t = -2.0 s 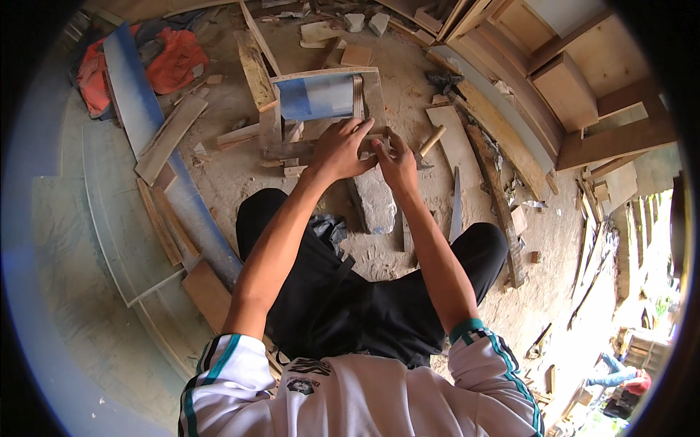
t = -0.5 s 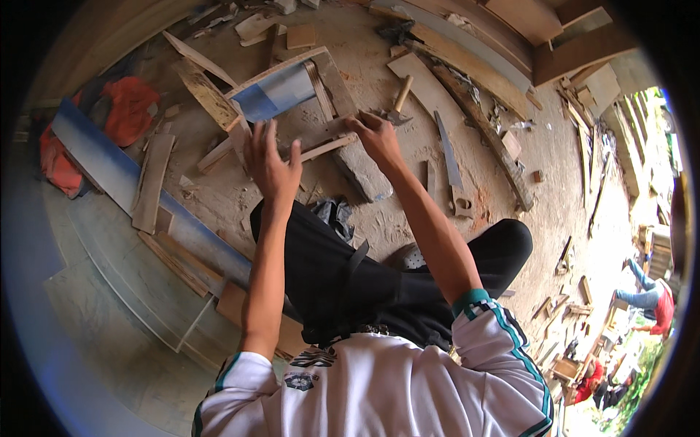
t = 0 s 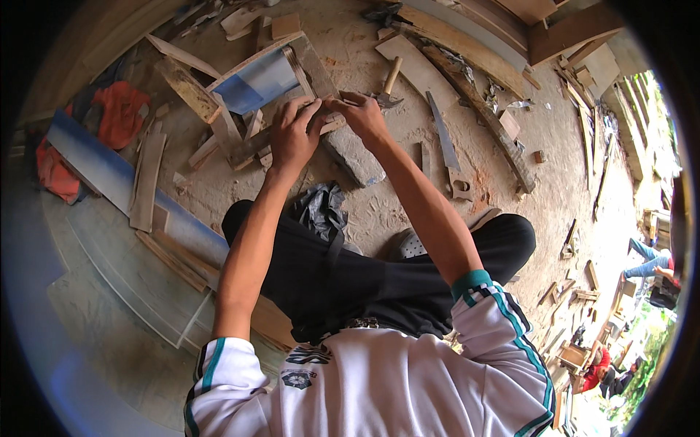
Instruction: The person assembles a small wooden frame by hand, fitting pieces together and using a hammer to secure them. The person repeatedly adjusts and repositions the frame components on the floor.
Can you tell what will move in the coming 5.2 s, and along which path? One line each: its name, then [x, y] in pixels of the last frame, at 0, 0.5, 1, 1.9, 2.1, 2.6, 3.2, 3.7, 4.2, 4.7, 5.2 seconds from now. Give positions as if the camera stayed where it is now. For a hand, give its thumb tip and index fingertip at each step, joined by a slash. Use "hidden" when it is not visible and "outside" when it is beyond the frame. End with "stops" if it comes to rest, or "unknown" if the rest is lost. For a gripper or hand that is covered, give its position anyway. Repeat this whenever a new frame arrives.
black plastic bag: [320, 209] [320, 209] [321, 212] [323, 216] [320, 219] [411, 220] [431, 236] [427, 228] [427, 225] [423, 218] [420, 217]
left hand: [324, 117]/[320, 101] [337, 115]/[317, 98] [434, 160]/[433, 140] [318, 207]/[293, 186] [297, 212]/[293, 201] [393, 204]/[394, 208] [428, 217]/[424, 221] [434, 216]/[419, 212] [432, 211]/[416, 209] [428, 206]/[416, 194] [473, 193]/[469, 189]
right hand: [330, 102]/[342, 96] [393, 120]/[393, 114] [466, 201]/[462, 198] [330, 221]/[335, 207] [337, 218]/[338, 209] [431, 213]/[431, 211] [421, 237]/[420, 237] [416, 235]/[417, 229] [419, 229]/[419, 228] [422, 225]/[423, 221] [469, 205]/[468, 205]

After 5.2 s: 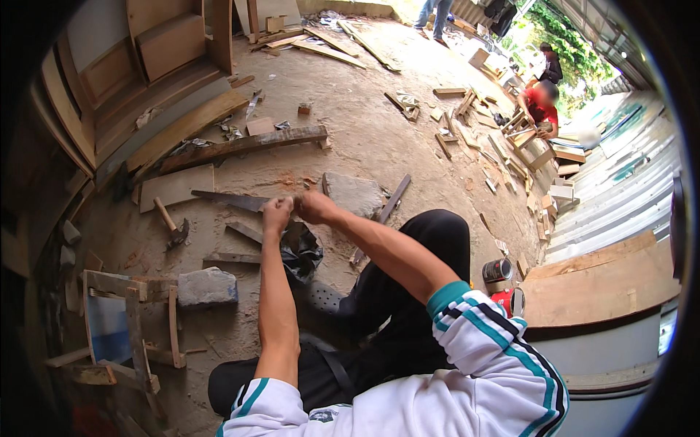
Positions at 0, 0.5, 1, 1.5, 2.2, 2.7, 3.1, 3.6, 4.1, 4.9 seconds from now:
claw hammer with wooden handle: [172, 225] [172, 225] [172, 225] [172, 225] [172, 225] [181, 235] [181, 243] [208, 248] [212, 248] [214, 248]
small metal nail: [293, 201] [185, 200] [94, 268] [107, 302] [123, 298] [117, 277] stops
left hand: [283, 201]/[281, 203] [191, 200]/[187, 193] [98, 274]/[95, 276] [110, 299]/[107, 301] [122, 297]/[123, 300] [119, 275]/[120, 278] stops
right hand: [289, 211]/[291, 212] [187, 193]/[189, 197] [219, 235]/[224, 233] [196, 232]/[188, 232] [179, 228]/[169, 233] [192, 242]/[189, 234] [188, 251]/[199, 243] [224, 252]/[222, 246] [236, 251]/[234, 245] [233, 256]/[232, 247]

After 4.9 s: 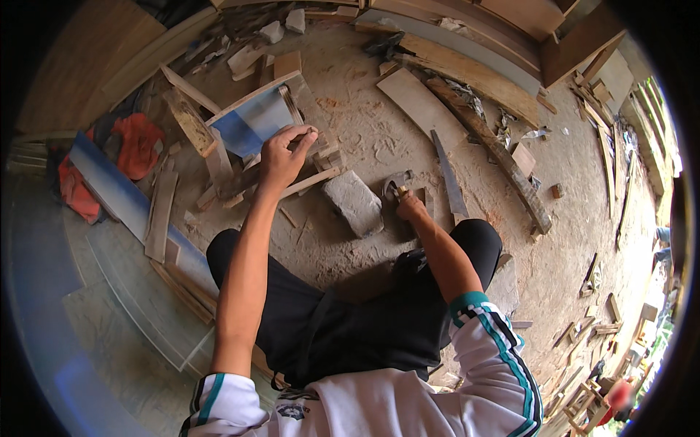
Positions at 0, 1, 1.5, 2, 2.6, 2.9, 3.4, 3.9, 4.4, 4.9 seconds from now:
claw hammer with wooden handle: [401, 191] [389, 142] [351, 122] [353, 141] [352, 143] [355, 142] [359, 148] [353, 131] [356, 147] [374, 164]
small metal nail: [314, 131] [320, 129] [325, 128] [319, 130] [317, 128] [327, 127] [328, 127] [330, 124] [322, 122] [321, 121]
left hand: [315, 133]/[312, 130] [323, 131]/[319, 126] [325, 130]/[321, 125] [321, 131]/[316, 126] [318, 132]/[314, 126] [323, 129]/[319, 122] [328, 129]/[327, 120] [329, 128]/[326, 122] [323, 127]/[321, 121] [322, 125]/[319, 121]
right hand: [401, 204]/[408, 197] [380, 156]/[385, 158] [341, 140]/[356, 145] [330, 156]/[343, 141] [326, 151]/[339, 151] [334, 156]/[352, 146] [337, 162]/[358, 166] [337, 147]/[355, 152] [340, 162]/[356, 165] [357, 173]/[369, 178]

